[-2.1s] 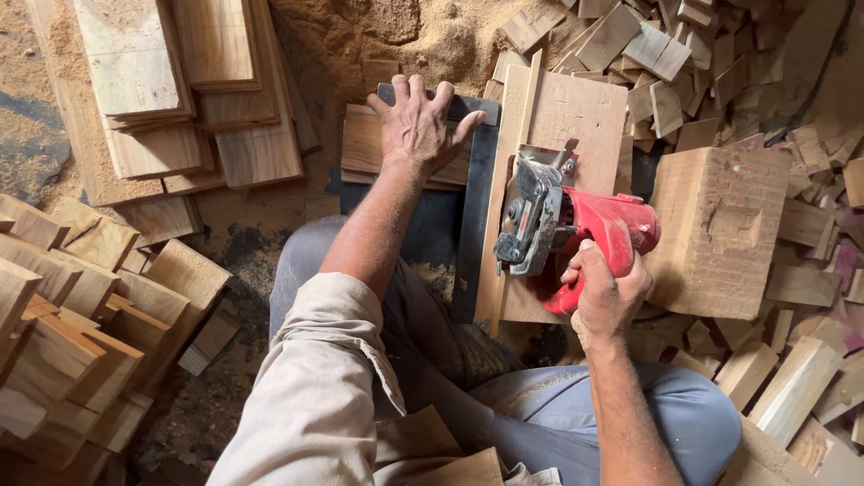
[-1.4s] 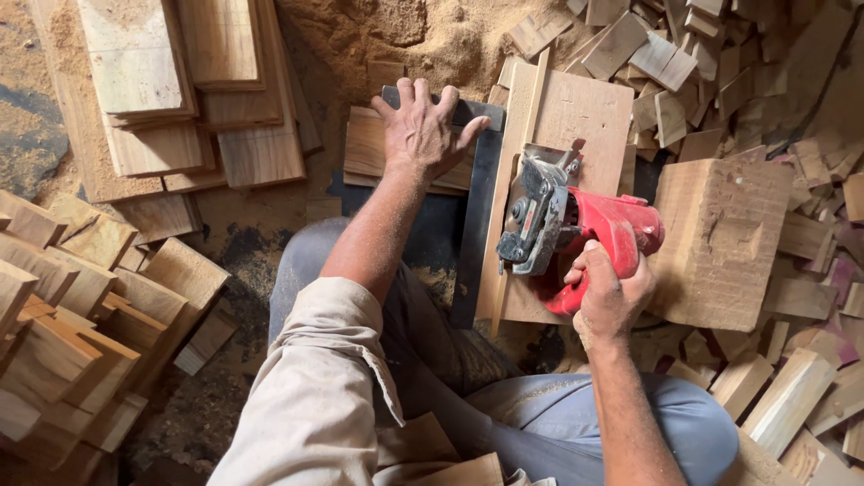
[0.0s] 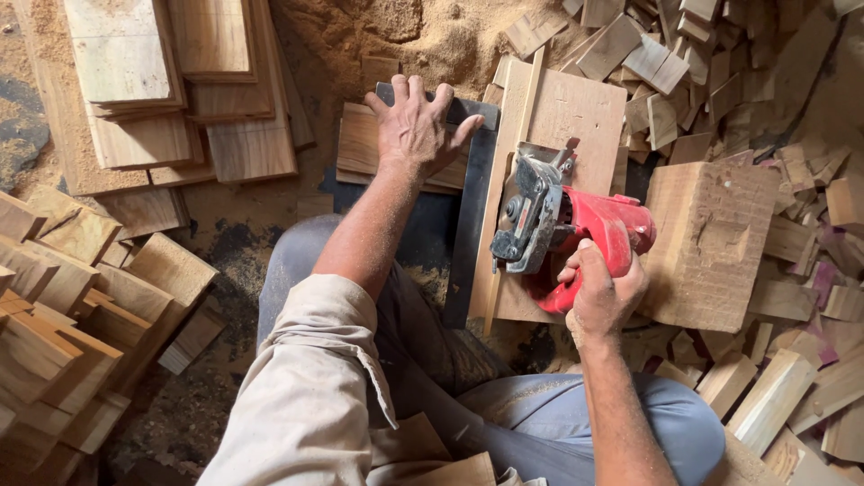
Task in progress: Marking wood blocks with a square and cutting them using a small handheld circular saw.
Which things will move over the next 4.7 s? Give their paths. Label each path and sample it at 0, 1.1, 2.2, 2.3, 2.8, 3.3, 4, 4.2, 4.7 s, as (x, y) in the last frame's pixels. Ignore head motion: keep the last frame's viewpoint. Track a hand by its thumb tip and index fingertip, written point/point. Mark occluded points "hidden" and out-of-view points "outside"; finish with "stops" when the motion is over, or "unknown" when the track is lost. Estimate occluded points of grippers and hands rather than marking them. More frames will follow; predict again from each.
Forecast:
red circular saw with wooden base: (563, 219) (570, 189) (574, 139) (575, 134) (774, 260) (755, 260) (751, 253) stops
metal try square: (477, 180) (477, 179) (477, 177) (475, 177) (473, 193) (472, 197) (479, 191) (479, 189) (487, 179)
short wooden plank: (402, 146) (399, 147) (399, 145) (394, 144) (425, 152) (429, 154) (431, 152) (432, 151) (435, 143)
thin wood offcut: hidden hidden hidden hidden (524, 172) (524, 172) (539, 172) (718, 47) hidden
right hand: (587, 244)/(585, 241) (597, 206)/(595, 204) (608, 138)/(610, 133) (609, 135)/(613, 129) (817, 285)/(835, 268) (799, 268)/(813, 255) (538, 184)/(552, 110) (613, 122)/(729, 57) (463, 238)/(467, 242)

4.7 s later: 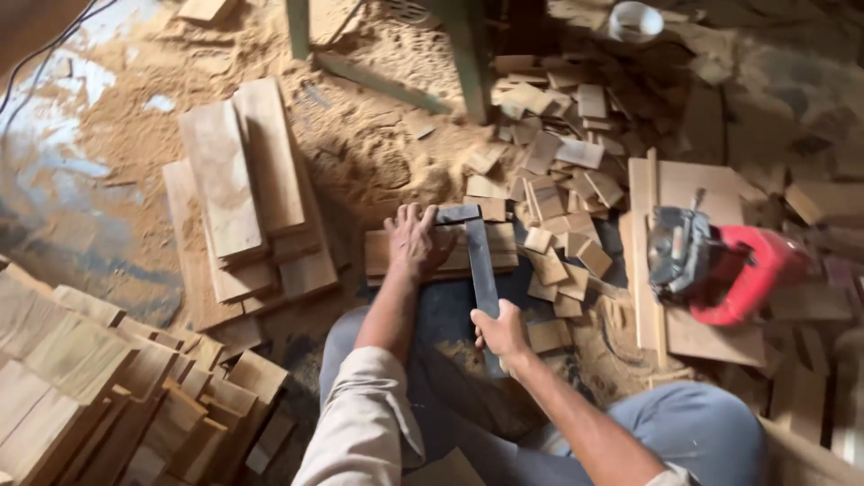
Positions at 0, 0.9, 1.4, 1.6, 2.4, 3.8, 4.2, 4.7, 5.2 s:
red circular saw with wooden base: (710, 262) (710, 262) (710, 262) (710, 262) (710, 262) (557, 291) stops
metal try square: (481, 263) (567, 241) (532, 246) (528, 245) (484, 276) stops
short wooden plank: (435, 247) (452, 242) (445, 256) (447, 254) (447, 254) (434, 258) stops
left hand: (461, 235)/(435, 208) (477, 275)/(451, 220) (446, 282)/(455, 226) (449, 284)/(464, 224) (471, 235)/(455, 207) (469, 232)/(442, 217) stops
right hand: (475, 313)/(481, 317) (540, 293)/(543, 296) (515, 300)/(521, 305) (511, 302)/(517, 302) (508, 305)/(518, 306) (573, 300)/(575, 297) (570, 297)/(571, 300) (569, 295)/(569, 294) (573, 295)/(571, 292)

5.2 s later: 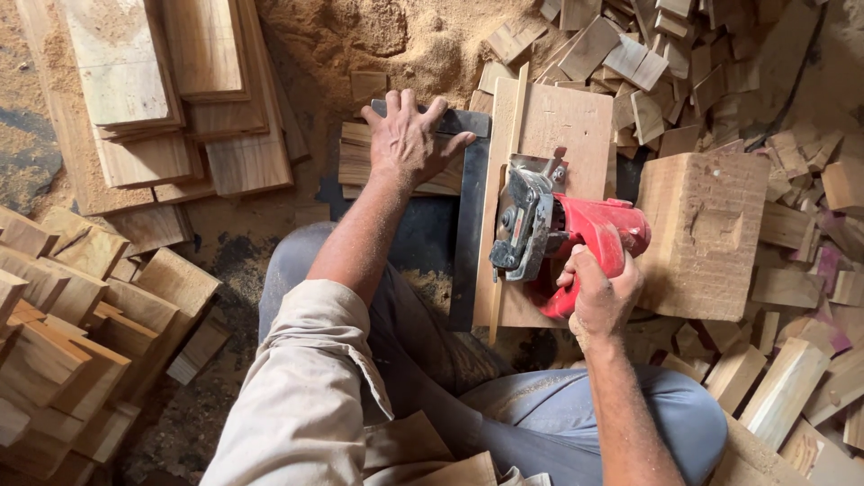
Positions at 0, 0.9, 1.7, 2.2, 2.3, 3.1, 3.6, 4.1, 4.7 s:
red circular saw with wooden base: (558, 229) (558, 229) (558, 218) (559, 201) (558, 199) (564, 169) (570, 133) (748, 252) (735, 241)
short wooden plank: (412, 159) (409, 160) (408, 162) (405, 162) (403, 162) (403, 162) (405, 159) (427, 166) (429, 164)
right hand: (581, 250)/(579, 245) (581, 253)/(577, 251) (582, 237)/(581, 231) (584, 218)/(581, 213) (584, 215)/(583, 209) (590, 175)/(590, 172) (598, 127)/(597, 123) (793, 257)/(808, 238) (780, 239)/(834, 251)

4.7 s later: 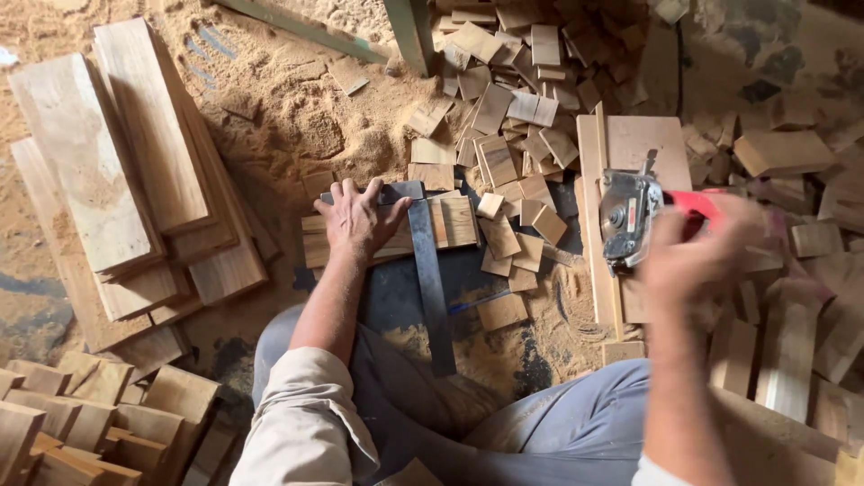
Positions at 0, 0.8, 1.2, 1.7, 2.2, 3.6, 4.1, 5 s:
red circular saw with wooden base: (655, 223) (660, 224) (660, 224) (660, 224) (660, 224) (612, 226) (502, 263) (494, 259)
metal try square: (425, 252) (424, 246) (461, 234) (539, 197) (465, 223) (422, 249) stops
short wooden plank: (381, 229) (381, 228) (380, 227) (373, 214) (383, 226) (378, 227) (368, 226) (360, 231)
thin wood offcut: (459, 220) (546, 21) hidden hidden hidden hidden hidden hidden
left hand: (409, 203)/(376, 184) (408, 197)/(375, 178) (404, 233)/(397, 181) (385, 236)/(371, 190) (413, 257)/(405, 191) (408, 198)/(377, 183) stops
right hand: (673, 210)/(710, 207) (438, 265)/(463, 254) (445, 283)/(454, 281) (501, 255)/(509, 253) (453, 276)/(462, 273) (633, 223)/(643, 207) (516, 274)/(520, 274) (513, 270)/(512, 268)

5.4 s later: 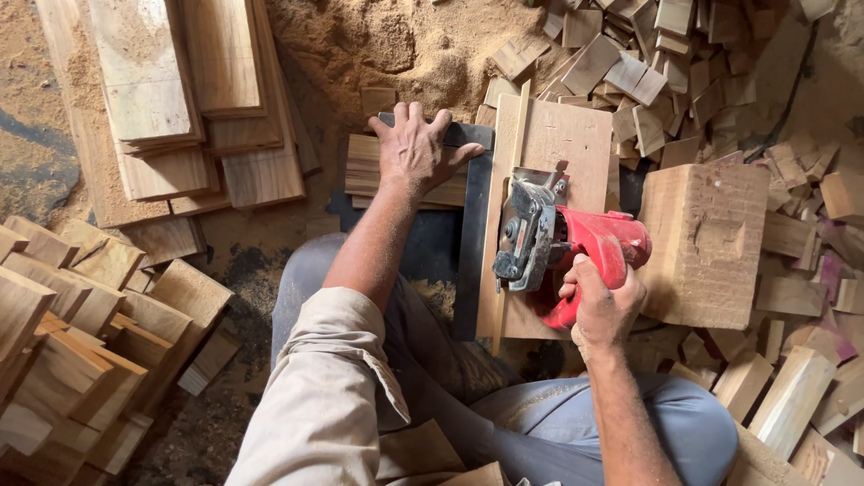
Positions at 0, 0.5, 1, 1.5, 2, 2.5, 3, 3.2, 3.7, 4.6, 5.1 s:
red circular saw with wooden base: (560, 240) (559, 236) (560, 231) (561, 221) (563, 205) (564, 189) (565, 172) (567, 156) (688, 212) (760, 253) (760, 253)
short wooden plank: (416, 171) (416, 171) (415, 172) (415, 172) (415, 171) (413, 171) (413, 171) (414, 168) (428, 172) (434, 175) (443, 173)
thin wood offcut: hidden hidden hidden hidden hidden hidden hidden hidden (530, 186) (530, 186) (632, 129)
right hand: (582, 258)/(581, 252) (582, 254)/(582, 249) (584, 250)/(583, 245) (586, 238)/(585, 233) (588, 219)/(588, 214) (593, 200)/(591, 197) (595, 179)/(597, 169) (597, 163)/(598, 152) (735, 216)/(742, 193) (713, 223)/(767, 201) (593, 171)/(629, 88)

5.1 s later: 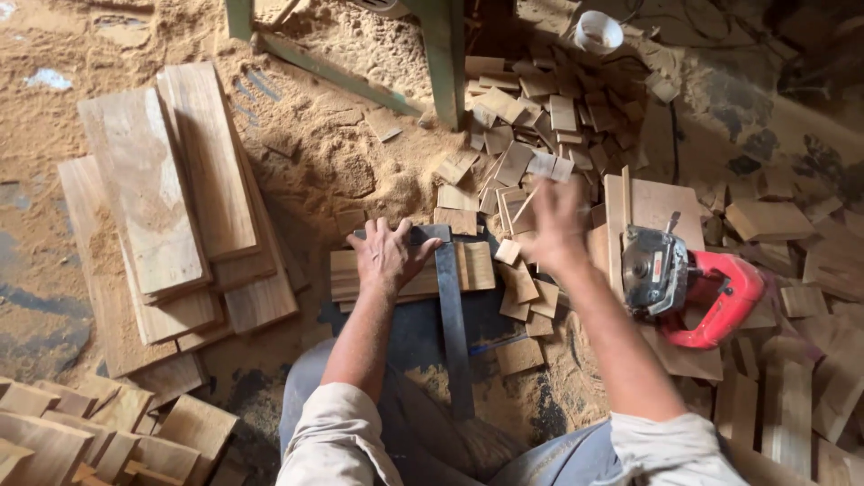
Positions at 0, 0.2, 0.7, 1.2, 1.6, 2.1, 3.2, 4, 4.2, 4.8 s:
metal try square: (450, 293) (443, 293) (471, 274) (519, 268) (518, 268) (512, 270) (513, 258) (509, 266) (505, 262) (505, 270)
short wooden plank: (408, 270) (401, 270) (399, 266) (388, 270) (201, 140) (179, 153) outside outside outside hidden
thin wood offcut: (551, 205) (577, 116) (566, 139) stops
left hand: (439, 242)/(405, 226) (432, 246)/(405, 228) (432, 256)/(404, 228) (402, 286)/(397, 234) (252, 163)/(189, 149) (239, 186)/(189, 168) outside outside outside outside
right hand: (529, 243)/(535, 177) (511, 248)/(532, 215) (465, 325)/(471, 328) (495, 300)/(498, 305) (493, 299)/(496, 306) (487, 300)/(490, 306) (492, 286)/(490, 286) (488, 298)/(493, 300) (473, 297)/(480, 299) (477, 313)/(487, 317)

